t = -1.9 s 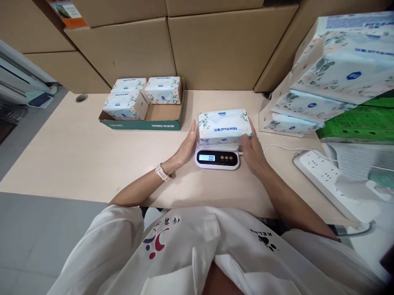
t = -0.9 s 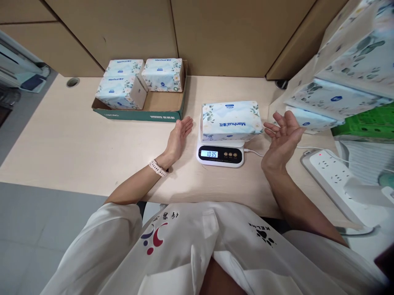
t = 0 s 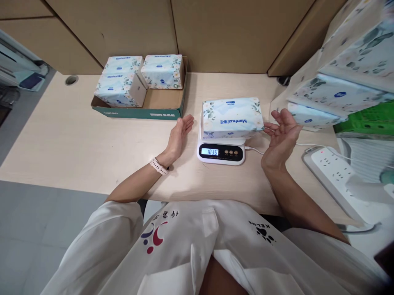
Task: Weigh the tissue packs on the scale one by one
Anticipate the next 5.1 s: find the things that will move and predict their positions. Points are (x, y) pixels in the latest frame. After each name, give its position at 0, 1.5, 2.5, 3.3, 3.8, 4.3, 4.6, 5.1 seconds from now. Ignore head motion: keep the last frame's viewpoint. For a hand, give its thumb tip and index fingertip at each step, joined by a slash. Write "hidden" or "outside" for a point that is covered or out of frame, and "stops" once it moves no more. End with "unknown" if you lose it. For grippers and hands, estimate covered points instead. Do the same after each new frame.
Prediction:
white floral tissue pack: (232, 118) (232, 118) (162, 78) (155, 93) stops
white floral tissue pack: (364, 43) (364, 43) (364, 43) (364, 43) outside (229, 114) stops
left hand: (178, 115)/(192, 114) (181, 115)/(193, 114) (136, 74)/(132, 61) (250, 43)/(259, 37) (321, 51)/(330, 62) (208, 130)/(202, 105) (179, 118)/(184, 113) (178, 118)/(187, 114)
right hand: (297, 123)/(280, 110) (285, 125)/(267, 113) (178, 98)/(183, 74) unknown

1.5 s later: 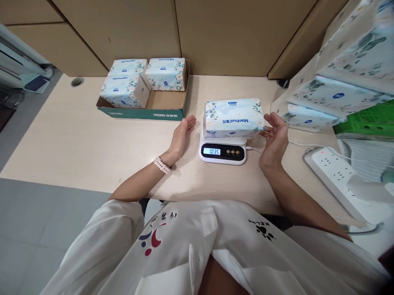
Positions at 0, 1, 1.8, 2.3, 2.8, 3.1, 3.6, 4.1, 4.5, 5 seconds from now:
white floral tissue pack: (234, 118) (167, 79) (159, 94) stops
white floral tissue pack: (363, 44) (363, 44) (363, 44) outside (231, 114) stops
left hand: (184, 115)/(195, 115) (143, 75)/(139, 63) (252, 46)/(260, 42) (319, 54)/(328, 65) (211, 129)/(204, 106) (182, 118)/(187, 114) (181, 118)/(190, 115) (183, 118)/(192, 115) (183, 118)/(192, 116) (193, 120)/(188, 110)
right hand: (285, 125)/(268, 114) (182, 98)/(187, 76) unknown

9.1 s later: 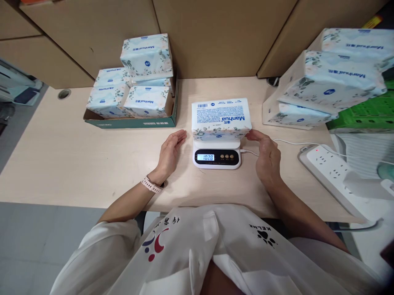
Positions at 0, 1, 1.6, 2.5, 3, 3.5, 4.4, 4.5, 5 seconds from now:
white floral tissue pack: (220, 119) (220, 119) (220, 119) (141, 82) stops
white floral tissue pack: (329, 82) (329, 82) (329, 82) (329, 82) (274, 98) (229, 112) (220, 118) stops
left hand: (178, 134)/(184, 132) (183, 138)/(184, 133) (191, 131)/(190, 114) (119, 76)/(93, 55) unknown
right hand: (266, 138)/(246, 131) (266, 138)/(246, 140) (261, 134)/(247, 121) (198, 93)/(201, 48) unknown

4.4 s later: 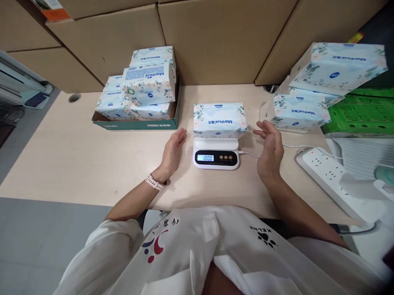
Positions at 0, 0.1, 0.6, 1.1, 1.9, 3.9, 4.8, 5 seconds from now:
white floral tissue pack: (296, 112) (296, 112) (296, 112) (296, 112) (296, 112) hidden (219, 121) (220, 121)
left hand: (177, 133)/(184, 129) (177, 133)/(184, 129) (176, 133)/(184, 130) (178, 133)/(189, 127) (180, 131)/(181, 119) unknown
right hand: (270, 135)/(261, 121) (270, 135)/(260, 121) (268, 135)/(258, 123) (264, 137)/(249, 125) (261, 131)/(257, 115) unknown

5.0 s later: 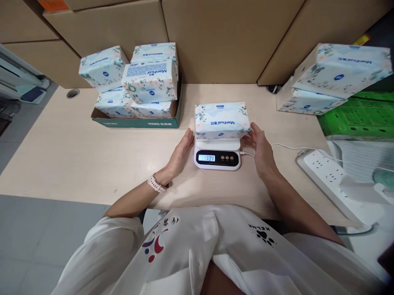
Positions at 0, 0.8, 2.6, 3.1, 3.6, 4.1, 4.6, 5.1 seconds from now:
white floral tissue pack: (222, 120) (222, 120) (142, 35) stops
white floral tissue pack: (342, 70) (342, 70) (342, 70) (342, 70) (318, 51) (220, 121) stops
left hand: (186, 133)/(189, 125) (183, 132)/(185, 125) (121, 18)/(106, 11) (282, 20)/(282, 27) (273, 60)/(285, 42) (193, 137)/(196, 118) (179, 135)/(188, 125) (179, 135)/(190, 125)
right hand: (260, 130)/(250, 121) (256, 136)/(254, 119) (161, 32)/(172, 28) outside/(385, 3) (340, 76)/(304, 73) (243, 136)/(239, 119) (256, 139)/(248, 124) (261, 138)/(250, 124)

